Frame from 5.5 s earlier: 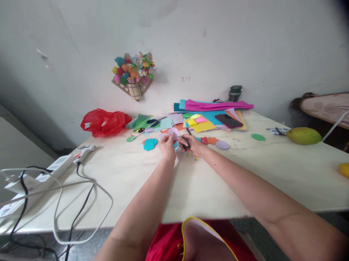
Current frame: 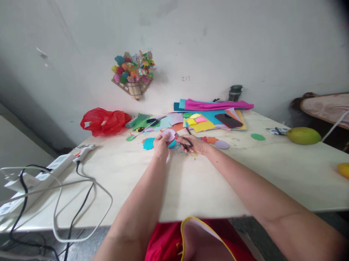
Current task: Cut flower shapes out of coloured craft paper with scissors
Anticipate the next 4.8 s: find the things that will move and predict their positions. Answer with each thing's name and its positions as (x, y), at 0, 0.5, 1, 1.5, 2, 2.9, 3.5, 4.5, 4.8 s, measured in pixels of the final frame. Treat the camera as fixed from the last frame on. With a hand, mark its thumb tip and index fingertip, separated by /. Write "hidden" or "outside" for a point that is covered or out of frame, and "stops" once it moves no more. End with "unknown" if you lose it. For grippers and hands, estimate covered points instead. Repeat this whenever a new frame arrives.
right hand: (175, 138)/(179, 143) (175, 138)/(181, 143) (176, 139)/(181, 143) (176, 139)/(182, 143) (177, 139)/(182, 143) (176, 142)/(183, 145) (176, 142)/(183, 145) (177, 144)/(183, 146) (178, 145)/(184, 147)

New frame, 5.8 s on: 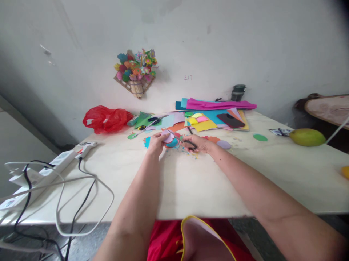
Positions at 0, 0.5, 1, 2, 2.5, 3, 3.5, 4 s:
black-handled scissors: (185, 142) (185, 142) (184, 142) (180, 138) (179, 139) stops
right hand: (181, 145)/(183, 147) (180, 145)/(183, 145) (178, 142)/(181, 143) (175, 139)/(179, 142) (172, 139)/(177, 142) stops

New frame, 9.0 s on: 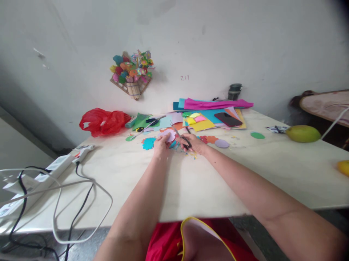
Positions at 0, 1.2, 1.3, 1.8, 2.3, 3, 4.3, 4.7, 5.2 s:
black-handled scissors: (181, 136) (187, 128) (187, 128) (185, 131) (185, 130) (185, 128) (194, 142) stops
lilac paper circle: (170, 136) (177, 140) (178, 141) (181, 145) (180, 143) (177, 138) (167, 135) stops
left hand: (171, 132)/(167, 133) (180, 137)/(175, 140) (182, 139)/(176, 141) (184, 145)/(179, 145) (183, 142)/(179, 142) (181, 139)/(179, 138) (170, 134)/(167, 133) (171, 136)/(169, 135) (172, 137)/(170, 135)
right hand: (173, 139)/(179, 142) (180, 134)/(184, 130) (181, 136)/(185, 130) (182, 140)/(181, 134) (180, 139)/(181, 133) (179, 135)/(183, 130) (195, 151)/(194, 148) (192, 151)/(192, 148) (191, 152)/(191, 149)

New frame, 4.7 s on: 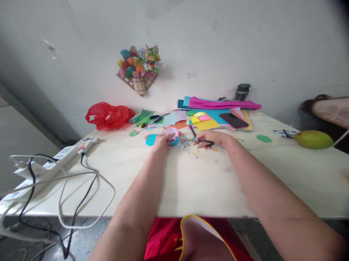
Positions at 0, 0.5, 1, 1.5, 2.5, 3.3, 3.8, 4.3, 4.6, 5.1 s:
black-handled scissors: (196, 141) (195, 142) (193, 142) (193, 142) (190, 137) (187, 138) stops
right hand: (195, 150)/(195, 147) (194, 150)/(194, 147) (192, 151)/(192, 147) (191, 151)/(192, 147) (185, 142)/(191, 144) (184, 141)/(188, 144) (184, 141)/(188, 143) (182, 140)/(188, 143) stops

